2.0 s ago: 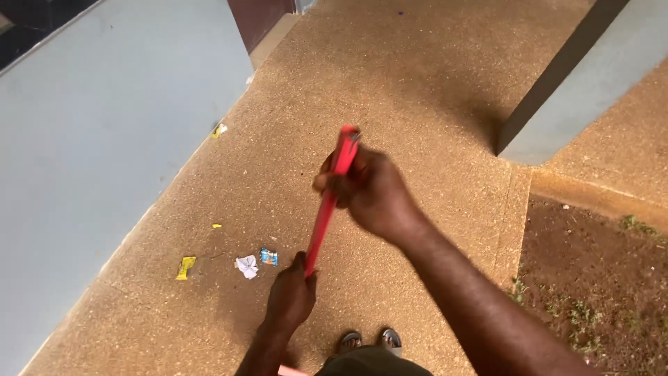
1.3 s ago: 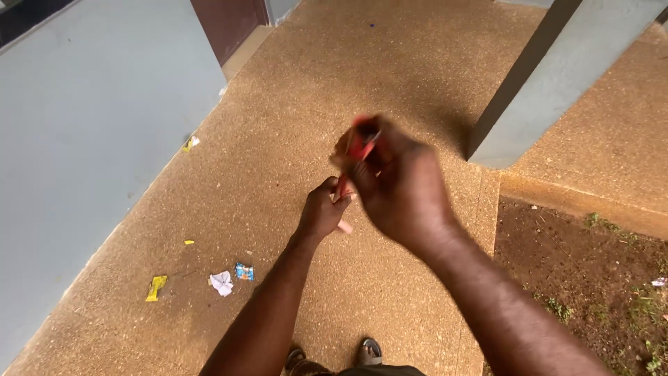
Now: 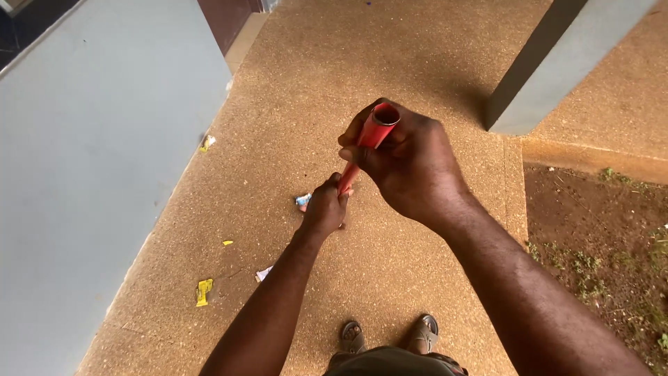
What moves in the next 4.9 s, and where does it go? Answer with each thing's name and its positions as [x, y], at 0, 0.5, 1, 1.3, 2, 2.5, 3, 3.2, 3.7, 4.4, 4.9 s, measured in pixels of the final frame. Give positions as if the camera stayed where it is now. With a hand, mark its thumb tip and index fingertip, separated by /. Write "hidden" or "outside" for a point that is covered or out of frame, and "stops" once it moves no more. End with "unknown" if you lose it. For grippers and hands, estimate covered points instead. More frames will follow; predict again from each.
red-handled broom: [344, 186] [316, 240] [320, 209] [313, 219] [297, 225] [347, 238] [333, 200] [285, 243] [242, 292] [249, 281] [239, 252]
left hand: [349, 189]/[345, 181] [318, 249]/[314, 248] [320, 214]/[319, 205] [318, 226]/[312, 219] [301, 196]/[314, 197] [346, 250]/[340, 240] [336, 201]/[330, 188] [292, 243]/[286, 238] [251, 298]/[250, 292] [269, 278]/[266, 278] [281, 272]/[278, 266]
right hand: [349, 148]/[351, 135] [341, 144]/[340, 144] [315, 192]/[313, 188] [335, 161]/[335, 153] [300, 228]/[285, 223] [380, 158]/[368, 154] [357, 172]/[355, 169] [321, 188]/[326, 182] [230, 288]/[227, 286] [256, 227]/[253, 219] [221, 292]/[210, 292]

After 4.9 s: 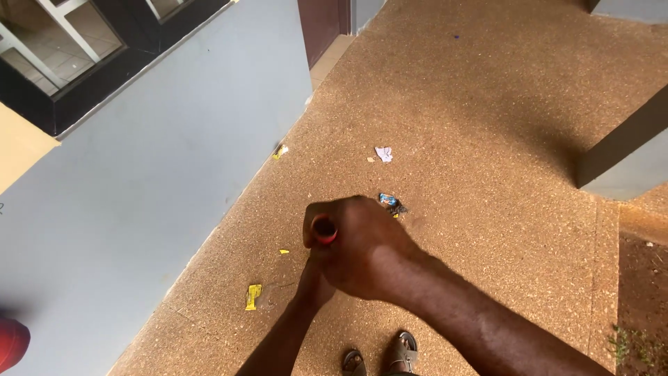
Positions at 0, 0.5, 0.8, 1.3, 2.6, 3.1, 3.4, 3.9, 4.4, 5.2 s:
red-handled broom: [324, 232] [342, 248] [335, 288] [385, 200] [324, 200] [247, 257] [277, 216] [262, 233] [302, 223] [279, 266]
left hand: [347, 262]/[344, 256] [345, 256]/[341, 258] [340, 299]/[332, 298] [378, 220]/[375, 209] [328, 215]/[321, 211] [263, 272]/[261, 270] [299, 225]/[308, 217] [279, 256]/[273, 254] [320, 246]/[320, 245] [280, 293]/[282, 296]
right hand: [327, 255]/[319, 252] [367, 194]/[365, 191] [343, 239]/[344, 241] [382, 194]/[373, 195] [362, 153]/[366, 150] [231, 228]/[228, 227] [227, 223]/[227, 220] [275, 166]/[268, 163] [270, 217]/[263, 216] [279, 216]/[278, 216]

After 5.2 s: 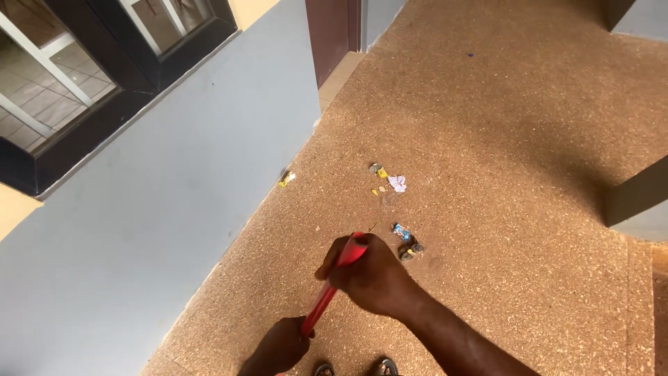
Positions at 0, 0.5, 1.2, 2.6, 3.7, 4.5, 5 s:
red-handled broom: [313, 316] [343, 239] [298, 224] [319, 181] [292, 172] [314, 119] [350, 133]
left hand: [307, 337]/[309, 339] [366, 224]/[373, 223] [299, 245]/[302, 239] [324, 206]/[324, 193] [292, 195]/[289, 193] [316, 147]/[314, 144] [357, 158]/[358, 158]
right hand: [325, 276]/[324, 276] [339, 225]/[331, 232] [296, 181]/[297, 181] [315, 134]/[315, 138] [299, 120]/[298, 120] [349, 63]/[349, 64] [344, 96]/[340, 99]

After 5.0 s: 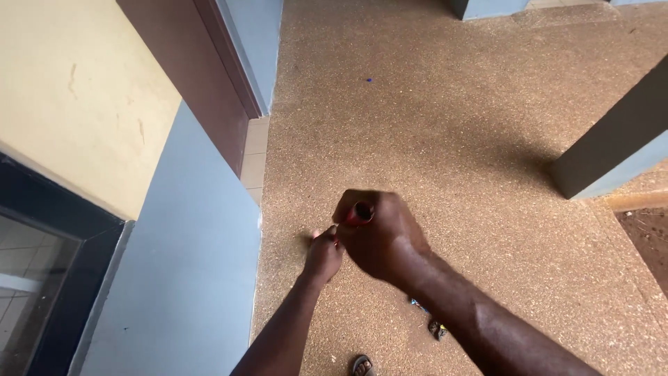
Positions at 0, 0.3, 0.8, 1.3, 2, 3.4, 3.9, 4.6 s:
red-handled broom: [342, 232] [379, 213] [401, 226] [410, 201] [374, 228] [413, 208] [446, 243] [425, 209]
left hand: [346, 238]/[346, 236] [387, 213]/[385, 208] [402, 240]/[399, 227] [398, 203]/[398, 201] [374, 241]/[371, 242] [400, 210]/[398, 204] [433, 257]/[432, 249] [409, 210]/[407, 205]
right hand: [346, 226]/[341, 229] [366, 212]/[368, 208] [417, 120]/[437, 117] [411, 193]/[418, 186] [382, 176]/[386, 183] [440, 197]/[437, 192] [538, 128]/[549, 102] [451, 212]/[453, 202]

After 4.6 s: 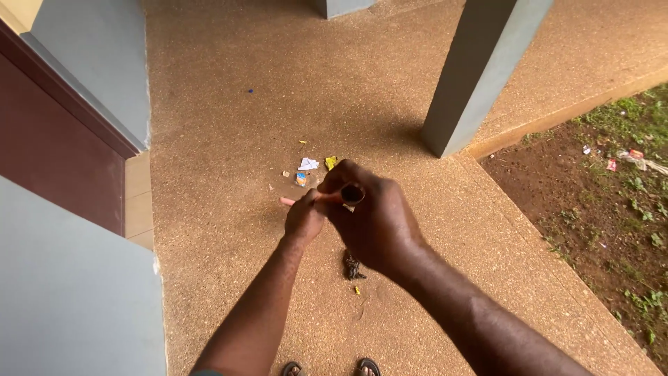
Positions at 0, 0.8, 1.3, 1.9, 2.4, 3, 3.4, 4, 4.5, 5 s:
red-handled broom: [329, 198] [338, 223] [324, 172] [287, 234] [320, 182] [324, 186] [373, 199] [319, 182] [350, 210] [271, 190]
crumpled black plastic scrap: [353, 266] [353, 266] [300, 143] [312, 140] stops
yellow wrapper: [331, 163] [331, 163] [314, 131] [324, 127] stops
left hand: [326, 202]/[325, 198] [358, 244]/[355, 247] [341, 183]/[341, 186] [320, 237]/[324, 238] [337, 193]/[333, 199] [361, 221]/[359, 220] [381, 213]/[377, 221] [358, 207]/[350, 200] [356, 221]/[351, 231] [302, 202]/[295, 198]
right hand: [327, 199]/[327, 189] [305, 153]/[316, 153] [294, 119]/[308, 106] [241, 155]/[255, 154] [296, 145]/[311, 131] [295, 173]/[306, 167] [353, 138]/[375, 124] [309, 188]/[315, 178] [332, 154]/[346, 138] [259, 188]/[256, 178]

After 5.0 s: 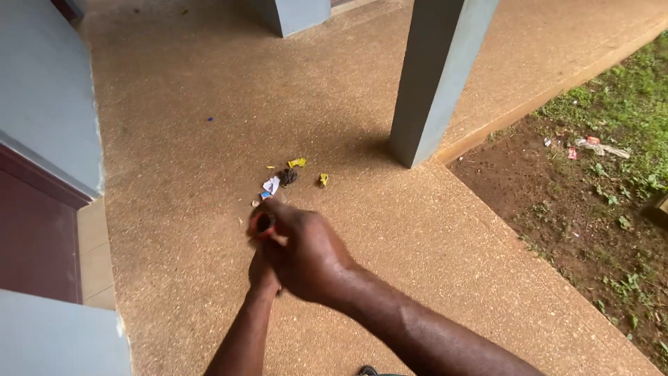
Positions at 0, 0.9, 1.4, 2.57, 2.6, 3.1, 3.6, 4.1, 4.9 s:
red-handled broom: [267, 234] [369, 191] [392, 173] [428, 151] [435, 154] [454, 179] [484, 140] [512, 132] [512, 141]
left hand: [298, 240]/[290, 237] [387, 216]/[379, 224] [388, 195]/[383, 203] [431, 185]/[432, 187] [441, 188]/[442, 190] [475, 187]/[473, 182] [464, 174]/[464, 168] [556, 192]/[557, 185] [486, 174]/[480, 176]
right hand: [259, 237]/[254, 227] [368, 183]/[370, 180] [419, 103]/[424, 98] [426, 64]/[438, 68] [432, 64]/[445, 68] [452, 112]/[455, 124] [533, 76]/[533, 74] [525, 113]/[524, 126] [564, 85]/[559, 87]

